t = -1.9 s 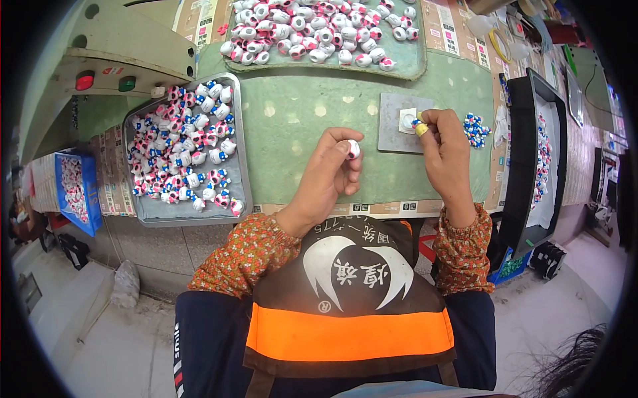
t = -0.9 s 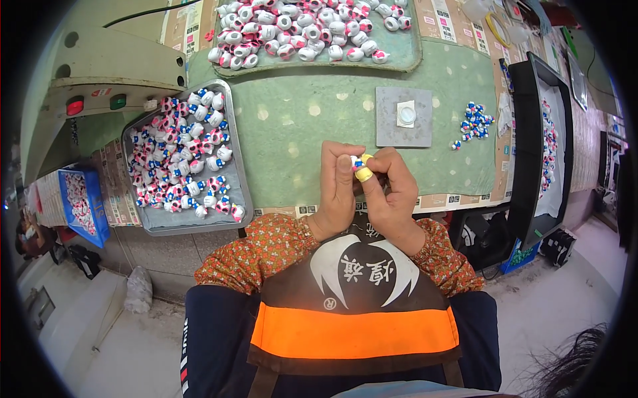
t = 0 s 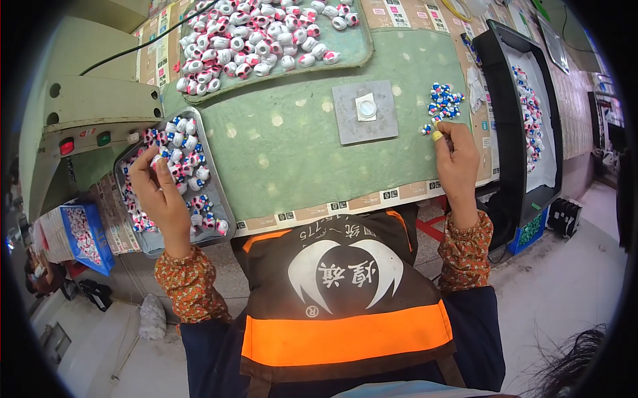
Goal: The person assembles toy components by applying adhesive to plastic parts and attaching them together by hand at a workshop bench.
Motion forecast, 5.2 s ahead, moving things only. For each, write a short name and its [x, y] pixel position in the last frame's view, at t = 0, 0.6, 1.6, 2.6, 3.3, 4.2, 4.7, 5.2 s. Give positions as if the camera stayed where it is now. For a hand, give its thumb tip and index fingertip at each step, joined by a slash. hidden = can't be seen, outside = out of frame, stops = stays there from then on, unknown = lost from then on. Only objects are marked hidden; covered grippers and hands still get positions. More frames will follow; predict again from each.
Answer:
white and pink toy head: hidden hidden [294, 135] [318, 153] [322, 168] hidden hidden hidden
blue and white toy body: [426, 129] [414, 137] [375, 114] [333, 153] [324, 169] hidden hidden hidden
left hand: [160, 160]/[155, 149] [291, 68]/[287, 61] [282, 127]/[295, 120] [305, 144]/[328, 140] [311, 165]/[328, 158] [173, 152]/[167, 138] [340, 52]/[331, 46] [333, 69]/[321, 53]
right hand: [441, 136]/[440, 126] [419, 142]/[418, 128] [387, 116]/[384, 106] [348, 158]/[349, 148] [332, 174]/[336, 170] [438, 110]/[436, 98] [438, 120]/[439, 107] [430, 121]/[433, 109]

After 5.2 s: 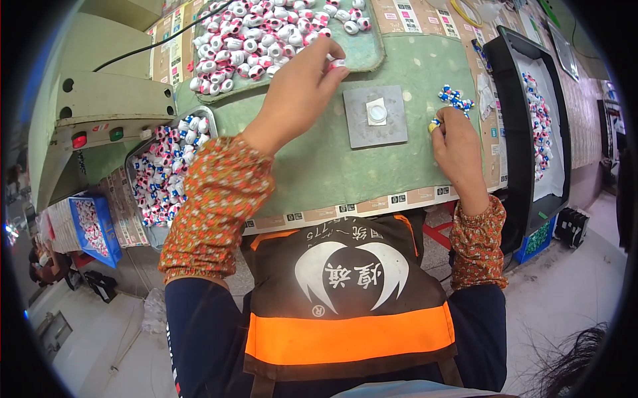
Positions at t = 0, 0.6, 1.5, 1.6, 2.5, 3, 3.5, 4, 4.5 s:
white and pink toy head: [338, 66] [315, 146] [328, 152] [329, 153] [335, 160] [336, 168] [286, 156] hidden hidden
blue and white toy body: [436, 121] [437, 127] [381, 111] [382, 112] [344, 161] [341, 172] [296, 160] hidden hidden
left hand: [344, 73]/[332, 57] [314, 146]/[329, 132] [320, 148]/[340, 143] [322, 149]/[343, 146] [319, 147]/[342, 153] [322, 160]/[341, 163] [271, 145]/[294, 151] [187, 138]/[183, 130] [336, 61]/[328, 49]
right hand: [439, 127]/[442, 115] [438, 133]/[438, 120] [392, 115]/[390, 107] [393, 115]/[390, 106] [352, 165]/[353, 155] [346, 178]/[347, 171] [386, 158]/[389, 152] [444, 144]/[446, 134] [435, 144]/[433, 130]

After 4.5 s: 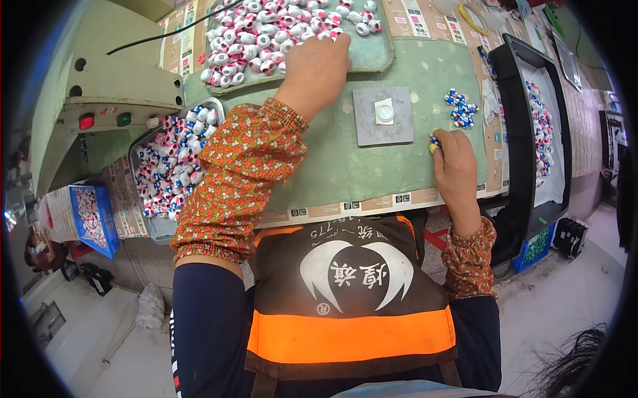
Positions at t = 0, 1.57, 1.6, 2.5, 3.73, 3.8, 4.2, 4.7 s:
white and pink toy head: hidden [334, 147] [334, 148] [343, 147] [299, 144] [257, 132] hidden hidden
blue and white toy body: [435, 140] [388, 112] [386, 112] [369, 138] [309, 146] [268, 133] hidden hidden
left hand: [346, 61]/[339, 48] [330, 142]/[350, 136] [330, 142]/[351, 136] [328, 137]/[350, 138] [288, 139]/[301, 133] [247, 129]/[260, 119] [178, 131]/[174, 118] [318, 59]/[305, 53]
right hand: [440, 147]/[438, 132] [403, 116]/[400, 105] [401, 114]/[398, 104] [383, 140]/[381, 130] [382, 146]/[383, 134] [418, 127]/[418, 116] [455, 107]/[452, 95] [454, 112]/[448, 97]

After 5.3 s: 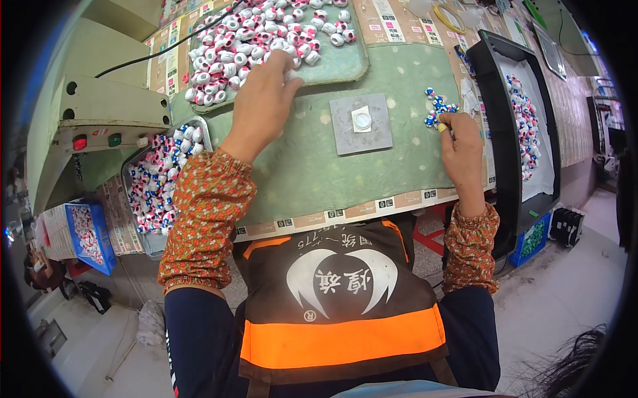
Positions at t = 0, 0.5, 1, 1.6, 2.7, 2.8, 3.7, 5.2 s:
white and pink toy head: [290, 76] [303, 144] [315, 161] [327, 168] [321, 165] [322, 166] [315, 170] hidden
blue and white toy body: hidden hidden [409, 124] [365, 117] [331, 168] [329, 169] [324, 171] hidden
small translucent glue bottle: [420, 6] [420, 6] [420, 6] [420, 6] [420, 6] [420, 6] [420, 6] [423, 26]
left hand: [298, 79]/[288, 65] [290, 138]/[312, 131] [308, 158]/[324, 147] [318, 162]/[333, 156] [308, 159]/[333, 159] [310, 161]/[333, 161] [307, 167]/[323, 166] [273, 185]/[280, 170]
right hand: [447, 128]/[443, 119] [436, 126]/[431, 116] [414, 131]/[414, 119] [378, 120]/[371, 111] [340, 173]/[340, 164] [338, 174]/[339, 165] [336, 176]/[338, 168] [418, 34]/[421, 26]

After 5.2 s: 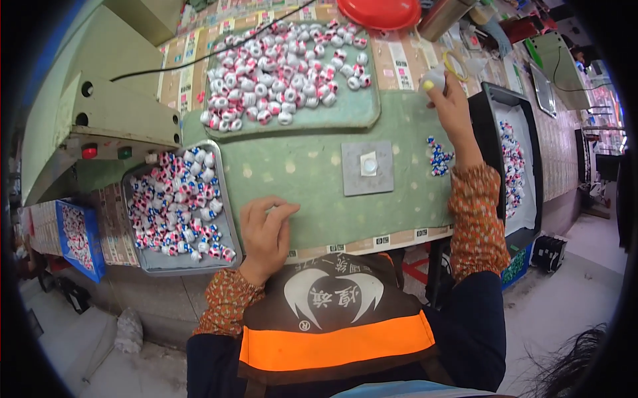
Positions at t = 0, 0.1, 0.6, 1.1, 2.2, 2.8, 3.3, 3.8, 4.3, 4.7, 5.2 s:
small translucent glue bottle: [434, 80] [425, 115] [394, 177] [392, 176] [432, 54] stops
white and pink toy head: hidden hidden hidden hidden hidden hidden hidden hidden hidden [290, 138] [312, 198]
blue and white toy body: hidden hidden hidden hidden hidden hidden hidden hidden hidden [411, 170] [377, 166]
right hand: [427, 85]/[430, 76] [423, 121]/[427, 106] [404, 190]/[403, 167] [404, 188]/[401, 167] [426, 55]/[434, 48] [453, 113]/[452, 106] [440, 142]/[439, 134] [429, 150]/[430, 140] [413, 182]/[413, 172] [412, 176]/[414, 166] [385, 169]/[383, 159]

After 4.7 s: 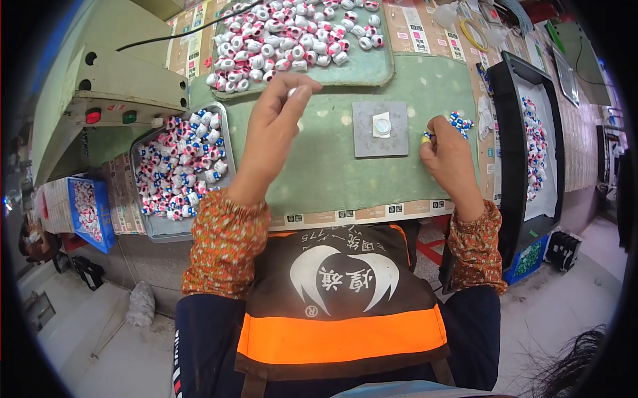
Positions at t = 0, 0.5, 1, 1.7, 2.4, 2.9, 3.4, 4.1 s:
white and pink toy head: [294, 94] [319, 158] [334, 163] [336, 164] [334, 172] [206, 139] hidden hidden
blue and white toy body: [429, 135] [391, 127] [392, 126] [347, 165] [340, 174] [217, 138] hidden hidden
left hand: [307, 92]/[312, 81] [313, 153]/[332, 146] [325, 155]/[351, 156] [322, 157]/[342, 155] [323, 168]/[340, 165] [198, 138]/[208, 126] [181, 130]/[180, 119] [335, 53]/[331, 42]
right hand: [430, 142]/[431, 131] [400, 131]/[398, 119] [402, 129]/[398, 118] [356, 171]/[357, 159] [342, 177]/[347, 174] [455, 139]/[455, 132] [453, 135]/[456, 124] [437, 145]/[435, 130]

